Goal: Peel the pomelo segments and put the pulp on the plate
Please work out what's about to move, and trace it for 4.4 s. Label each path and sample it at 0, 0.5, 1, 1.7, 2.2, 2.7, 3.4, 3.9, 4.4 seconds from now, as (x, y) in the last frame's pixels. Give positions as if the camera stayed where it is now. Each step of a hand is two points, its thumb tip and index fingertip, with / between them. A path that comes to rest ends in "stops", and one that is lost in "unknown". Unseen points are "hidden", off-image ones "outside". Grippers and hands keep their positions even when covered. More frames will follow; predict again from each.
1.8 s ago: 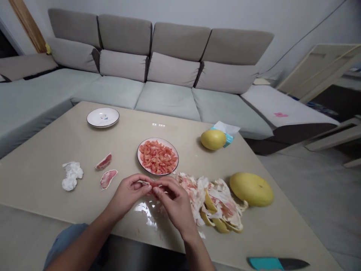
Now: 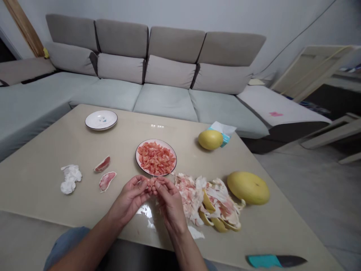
pink pomelo segment piece: (151, 184) (143, 178) (149, 185) (148, 182) (148, 183) (137, 182) (144, 189) (145, 193) (143, 198)
left hand: (148, 182)/(146, 181) (141, 176)/(140, 175) (148, 181)/(148, 179) (145, 180)/(144, 179) (145, 181)/(144, 180) (142, 177)/(140, 172) (147, 188)/(151, 186) (146, 190)/(150, 191) (149, 196)/(149, 199)
right hand: (157, 182)/(159, 178) (155, 164)/(155, 155) (149, 188)/(148, 181) (152, 188)/(149, 185) (152, 185)/(152, 186) (157, 181)/(158, 181) (150, 190)/(150, 189) (149, 189)/(150, 190) (154, 193)/(155, 195)

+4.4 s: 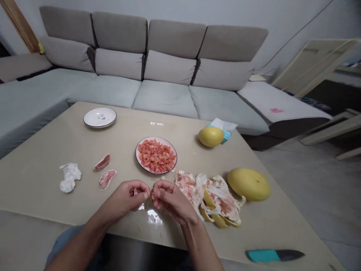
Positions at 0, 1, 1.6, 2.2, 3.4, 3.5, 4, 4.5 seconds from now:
pink pomelo segment piece: (143, 196) (152, 198) (151, 212) (147, 222) (156, 193) (156, 194) (158, 197) (159, 195)
left hand: (149, 194)/(149, 197) (156, 198)/(160, 194) (152, 219)/(161, 212) (143, 234)/(156, 226) (159, 198)/(155, 191) (158, 198)/(155, 191) (157, 196)/(155, 192) (155, 197)/(153, 193)
right hand: (154, 191)/(155, 193) (152, 170)/(150, 168) (159, 192)/(152, 189) (140, 161)/(137, 164) (158, 196)/(156, 194) (158, 195)/(156, 195) (162, 192)/(161, 193) (165, 190)/(160, 191)

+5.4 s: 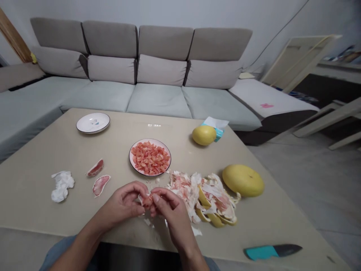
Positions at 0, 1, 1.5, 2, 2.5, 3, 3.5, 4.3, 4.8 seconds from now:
pink pomelo segment piece: (148, 201) (145, 200) (145, 199) (143, 199) (141, 202) (144, 200) (140, 203) (145, 198) (145, 195)
left hand: (146, 211)/(146, 198) (149, 198)/(144, 194) (148, 199)/(147, 199) (144, 198)/(145, 201) (145, 195)/(145, 199) (148, 199)/(147, 205) (147, 201)/(145, 207) (146, 198)/(146, 199) (147, 190)/(145, 198)
right hand: (154, 194)/(150, 194) (150, 196)/(147, 194) (149, 197)/(146, 194) (146, 200)/(145, 199) (151, 196)/(149, 192) (148, 197)/(147, 194) (152, 197)/(147, 197) (146, 199)/(148, 194) (150, 196)/(152, 193)

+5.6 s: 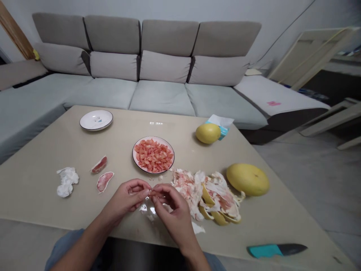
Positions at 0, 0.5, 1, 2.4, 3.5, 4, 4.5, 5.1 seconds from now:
pink pomelo segment piece: (150, 193) (150, 193) (151, 196) (148, 190) (145, 186) (137, 169) (129, 166) (151, 188)
left hand: (151, 189)/(150, 191) (152, 191)/(152, 192) (151, 194)/(152, 197) (149, 187)/(149, 190) (148, 184)/(149, 186) (142, 167)/(142, 166) (129, 153)/(135, 155) (149, 190)/(151, 178)
right hand: (155, 197)/(153, 191) (153, 196)/(154, 195) (153, 196)/(154, 195) (152, 192)/(148, 193) (194, 192)/(192, 195) (167, 187)/(161, 175) (160, 188)/(156, 195) (153, 198)/(150, 194)

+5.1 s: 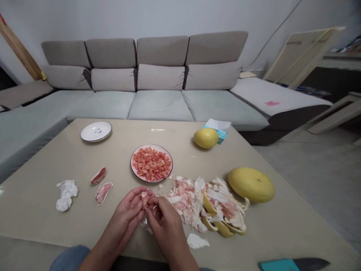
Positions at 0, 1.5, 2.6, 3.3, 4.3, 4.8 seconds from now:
pink pomelo segment piece: (147, 199) (145, 203) (140, 202) (146, 204) (151, 209) (149, 207)
left hand: (144, 201)/(146, 188) (151, 209)/(147, 201) (146, 208)/(147, 198) (148, 209)/(149, 208) (153, 211)/(156, 204) (149, 206)/(154, 197)
right hand: (149, 209)/(146, 205) (150, 207)/(149, 210) (165, 201)/(163, 203) (156, 209)/(150, 210) (159, 214)/(153, 217) (157, 211)/(152, 210)

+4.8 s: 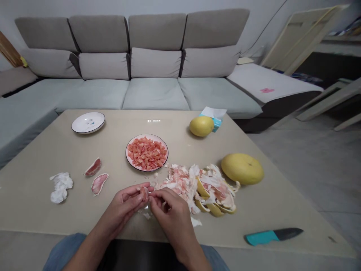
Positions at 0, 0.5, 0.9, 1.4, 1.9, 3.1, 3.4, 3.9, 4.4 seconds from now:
left hand: (144, 194)/(149, 185) (147, 196)/(152, 186) (149, 201)/(153, 191) (146, 200)/(146, 190) (150, 204)/(149, 196) (145, 203)/(148, 191) (146, 204)/(145, 189) (143, 199)/(146, 186) (147, 206)/(150, 190)
right hand: (153, 198)/(147, 197) (153, 199)/(146, 198) (155, 200)/(150, 204) (152, 198)/(146, 192) (151, 196)/(149, 204) (154, 202)/(149, 206) (151, 196)/(148, 202) (151, 200)/(146, 199) (157, 197)/(154, 202)

